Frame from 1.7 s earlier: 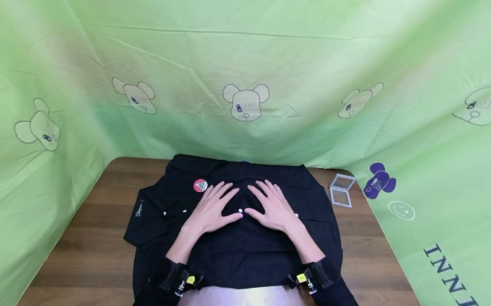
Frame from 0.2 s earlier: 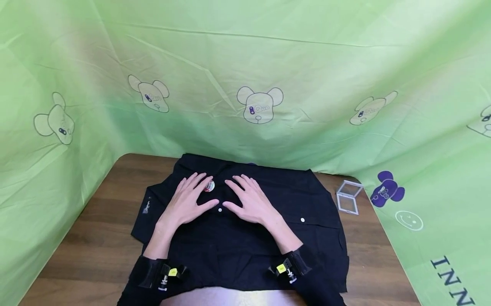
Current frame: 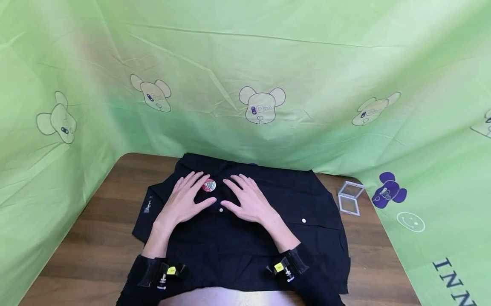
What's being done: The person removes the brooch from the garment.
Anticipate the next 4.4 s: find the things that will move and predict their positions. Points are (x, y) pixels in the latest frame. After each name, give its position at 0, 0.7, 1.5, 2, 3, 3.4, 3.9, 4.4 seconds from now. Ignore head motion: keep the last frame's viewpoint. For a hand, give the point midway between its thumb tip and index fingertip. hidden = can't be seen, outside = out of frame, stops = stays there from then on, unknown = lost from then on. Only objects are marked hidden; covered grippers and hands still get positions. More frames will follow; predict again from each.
right hand: (227, 192) (217, 190) (210, 186) stops

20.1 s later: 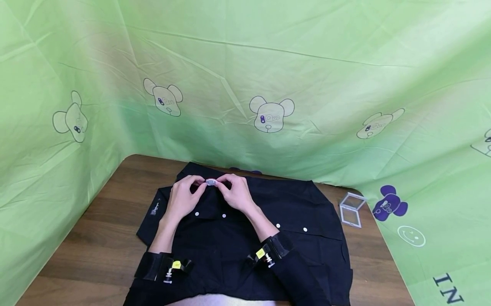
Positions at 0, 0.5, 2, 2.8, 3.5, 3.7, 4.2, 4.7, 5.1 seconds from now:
round red pin badge: (212, 183) (212, 182) (216, 182) (228, 180) (250, 190) (256, 192) (260, 193) (262, 193) (268, 188)
left hand: (209, 184) (212, 191) (211, 192) (210, 193) (229, 191) (234, 193) (240, 197) (240, 194) (245, 183)
right hand: (219, 183) (219, 183) (222, 183) (235, 182) (259, 192) (265, 194) (270, 195) (272, 195) (278, 191)

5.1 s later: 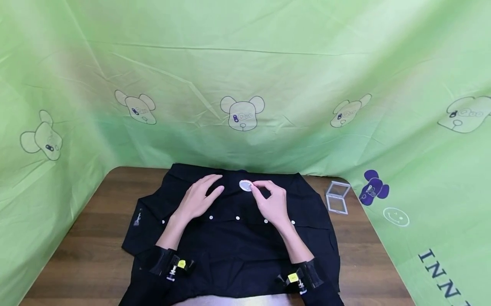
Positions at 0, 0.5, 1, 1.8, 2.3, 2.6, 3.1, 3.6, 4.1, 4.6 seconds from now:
left hand: (226, 183) (235, 181) (239, 188) (236, 186) (239, 187) (240, 188) (243, 191) (243, 191) (241, 189) (237, 186)

